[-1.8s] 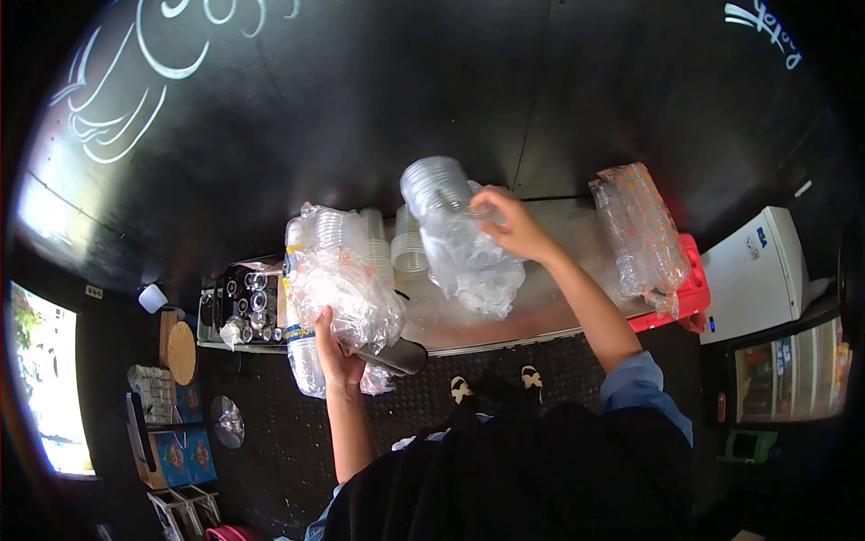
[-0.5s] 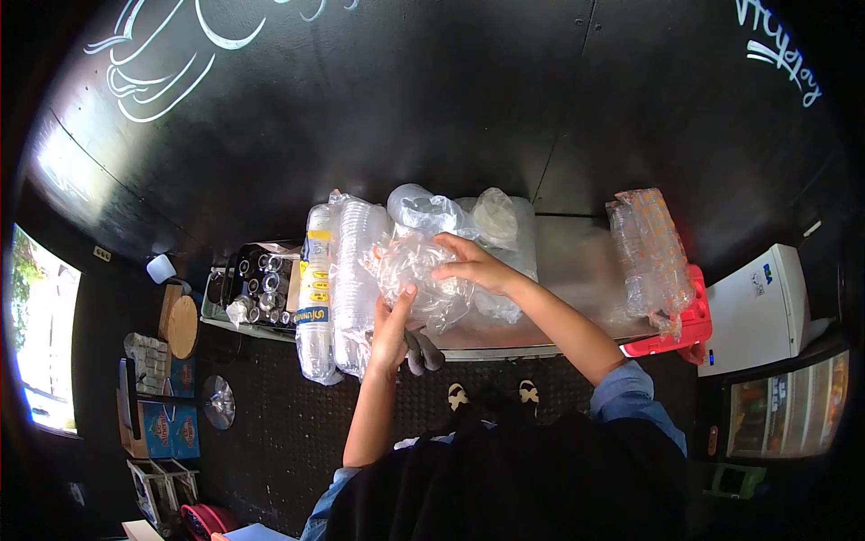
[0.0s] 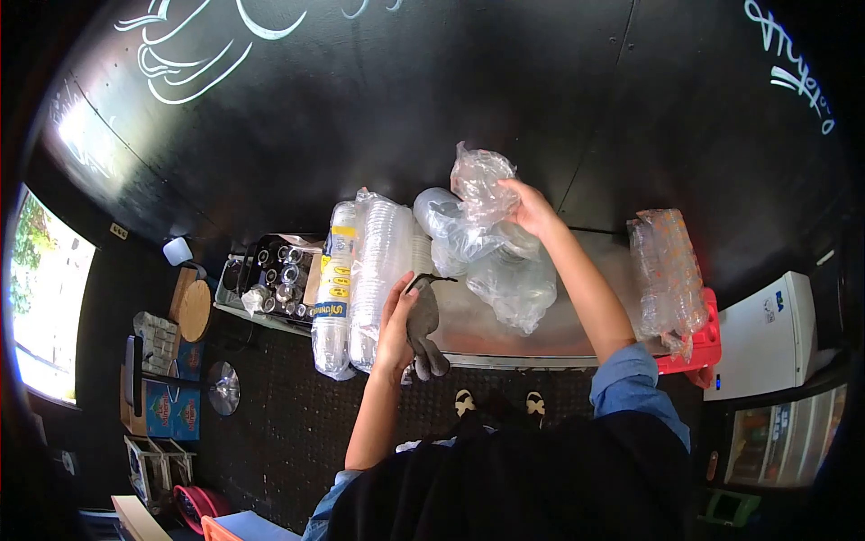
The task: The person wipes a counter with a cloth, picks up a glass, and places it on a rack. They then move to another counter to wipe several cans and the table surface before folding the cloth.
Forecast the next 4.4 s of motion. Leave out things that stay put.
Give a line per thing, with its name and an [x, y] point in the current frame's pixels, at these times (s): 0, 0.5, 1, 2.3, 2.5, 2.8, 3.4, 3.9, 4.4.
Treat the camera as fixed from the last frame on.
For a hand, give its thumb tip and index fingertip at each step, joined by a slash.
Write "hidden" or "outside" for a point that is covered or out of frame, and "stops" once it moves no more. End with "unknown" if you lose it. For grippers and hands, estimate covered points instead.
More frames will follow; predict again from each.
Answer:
gray cloth with black trim: [424, 329] [427, 325] [451, 330] [606, 309] [602, 318] [590, 316] [583, 312] [576, 293] [585, 277]
crinkled clear bag of lids with orange marks: [482, 185] [483, 195] [484, 193] [475, 202] stops
left hand: [411, 291]/[414, 274] [415, 296]/[415, 271] [444, 303]/[443, 273] [572, 353]/[578, 337] [562, 350]/[562, 333] [566, 329]/[558, 308] [568, 305]/[565, 283] [552, 292]/[550, 270] [553, 290]/[550, 267]
right hand: [501, 181]/[494, 183] [504, 175]/[520, 160] [492, 221]/[492, 181] [646, 317]/[643, 313] [632, 324]/[629, 319] [586, 313]/[602, 289] [579, 319]/[578, 285] [559, 269]/[561, 247] [569, 260]/[574, 238]

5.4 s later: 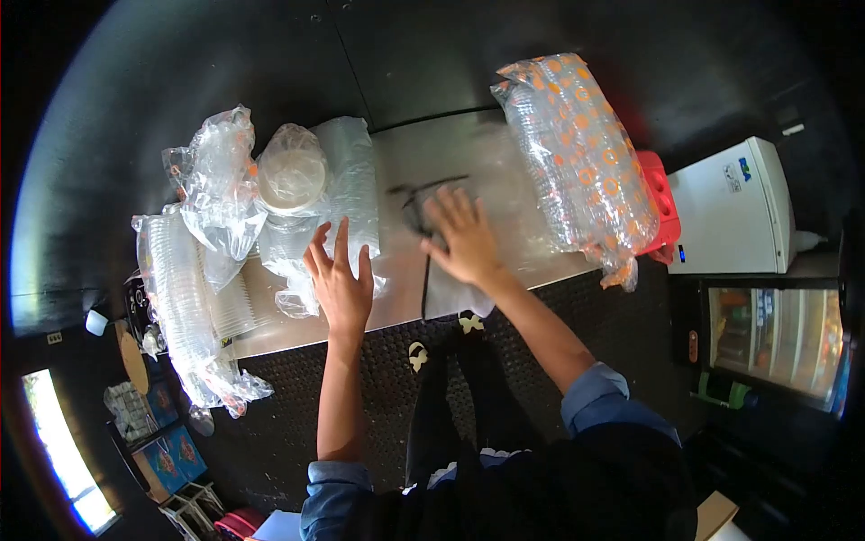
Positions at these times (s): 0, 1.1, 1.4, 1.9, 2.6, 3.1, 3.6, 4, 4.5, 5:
gray cloth with black trim: [446, 254] [506, 262] [585, 302] [481, 192] [451, 268] [499, 220] [509, 258] [565, 298] [463, 227] [435, 303]
left hand: [363, 250]/[344, 218] [363, 260]/[349, 227] [360, 265]/[345, 233] [355, 259]/[345, 227] [350, 252]/[341, 219] [363, 259]/[350, 225] [379, 267]/[361, 228] [380, 276]/[361, 239] [379, 308]/[358, 271] [381, 304]/[357, 266]
right hand: [424, 248]/[427, 205] [498, 291]/[502, 261] [579, 308]/[589, 289] [430, 195]/[444, 161] [417, 316]/[394, 283] [464, 201]/[490, 176] [501, 289]/[499, 256] [582, 289]/[589, 265] [443, 229]/[451, 198] [442, 322]/[431, 297]

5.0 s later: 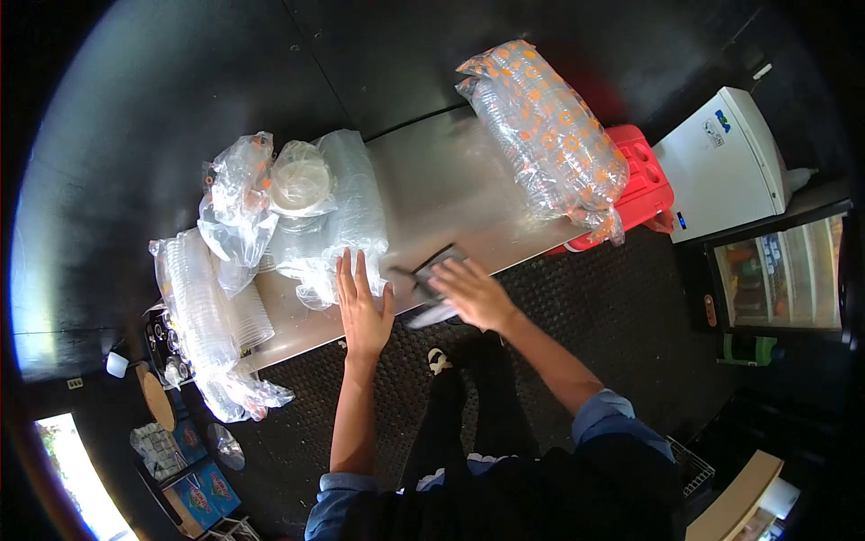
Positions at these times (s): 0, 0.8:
gray cloth with black trim: [438, 284] [506, 330]
left hand: [386, 285]/[359, 251] [407, 365]/[380, 329]
right hand: [447, 302]/[433, 278] [527, 295]/[515, 277]

